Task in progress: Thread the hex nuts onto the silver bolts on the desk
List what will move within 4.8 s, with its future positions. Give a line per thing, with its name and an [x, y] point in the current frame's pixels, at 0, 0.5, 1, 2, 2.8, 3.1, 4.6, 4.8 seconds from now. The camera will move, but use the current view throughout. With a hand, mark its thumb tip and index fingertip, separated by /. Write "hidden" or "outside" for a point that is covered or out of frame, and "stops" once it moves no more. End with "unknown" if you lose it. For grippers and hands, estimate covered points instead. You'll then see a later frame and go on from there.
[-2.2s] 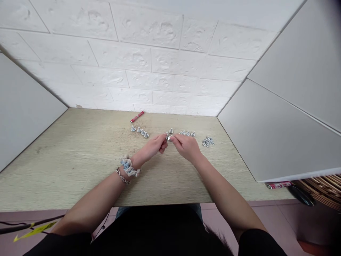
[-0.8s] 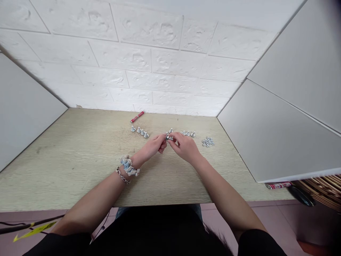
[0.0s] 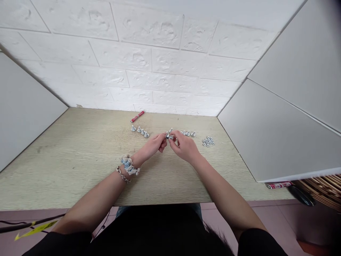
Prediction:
right hand: [170, 141]/[169, 137] [171, 140]/[171, 142] [170, 142]/[169, 139] [171, 141]/[169, 138] [171, 140]/[172, 143] [171, 140]/[173, 143] [173, 137]/[172, 141] [172, 137]/[174, 144]

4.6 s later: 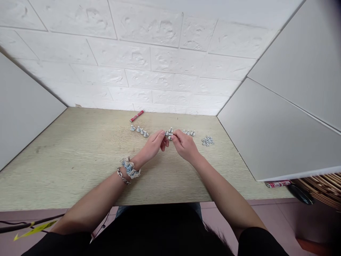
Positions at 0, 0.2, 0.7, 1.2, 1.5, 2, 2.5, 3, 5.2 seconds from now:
silver bolt: [169, 134] [169, 136] [170, 139] [122, 116] [125, 125] [125, 126] [130, 126] stops
hex nut: [167, 134] [168, 136] [170, 139] [122, 116] [125, 125] [125, 127] [130, 127] stops
left hand: [165, 131]/[167, 143] [166, 133]/[167, 144] [172, 143]/[174, 139] [126, 117]/[126, 118] [126, 126]/[125, 125] [128, 130]/[128, 129] [134, 129]/[133, 129] [134, 129]/[135, 128] [143, 161]/[150, 165]
right hand: [172, 137]/[172, 140] [172, 137]/[174, 143] [172, 137]/[173, 144] [172, 137]/[170, 142] [171, 137]/[168, 142] [168, 139]/[167, 143] [167, 142]/[166, 144] [166, 144]/[165, 146] unknown

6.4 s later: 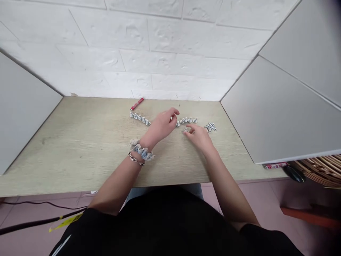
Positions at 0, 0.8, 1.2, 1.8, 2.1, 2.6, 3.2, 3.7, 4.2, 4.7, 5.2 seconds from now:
silver bolt: [186, 130] [173, 117] [176, 118] [176, 122] [175, 122] [169, 120] [168, 119] [170, 121] [171, 122] stops
hex nut: hidden hidden hidden hidden hidden hidden hidden hidden [205, 118] [177, 121] [176, 122]
left hand: [174, 119]/[180, 117] [177, 121]/[176, 114] [174, 119]/[176, 116] [174, 119]/[175, 121] [174, 119]/[174, 124] [170, 118]/[164, 125] [167, 116]/[162, 125] [170, 119]/[165, 126] [171, 118]/[167, 127] [171, 119]/[171, 127] [171, 120]/[171, 127]
right hand: [186, 132]/[185, 127] [173, 116]/[173, 118] [176, 117]/[176, 117] [175, 121]/[173, 120] [175, 123]/[173, 121] [205, 118]/[204, 116] [208, 123]/[208, 125] [207, 123]/[208, 124] [205, 116]/[206, 119] [177, 124]/[176, 119] [176, 125]/[173, 121]

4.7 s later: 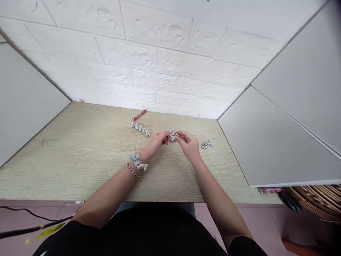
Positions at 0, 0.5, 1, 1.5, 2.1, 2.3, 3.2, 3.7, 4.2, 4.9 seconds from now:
right hand: [176, 138]/[175, 133] [175, 139]/[172, 134] [175, 139]/[172, 135] [174, 140]/[173, 135] [173, 141]/[174, 131] [174, 140]/[173, 135] [175, 141]/[174, 137] [177, 140]/[177, 140] [180, 136]/[183, 150] [183, 135]/[180, 141]

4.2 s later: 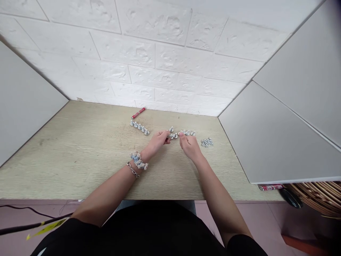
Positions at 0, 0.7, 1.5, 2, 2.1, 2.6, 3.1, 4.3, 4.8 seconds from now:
hex nut: [180, 134] [181, 134] [174, 136] [176, 136] stops
right hand: [179, 134]/[183, 148] [183, 132]/[179, 139] [173, 139]/[172, 133] [175, 138]/[175, 140] [173, 140]/[173, 136] [179, 135]/[176, 140] [175, 139]/[172, 135] [174, 138]/[173, 140] [178, 135]/[177, 142]

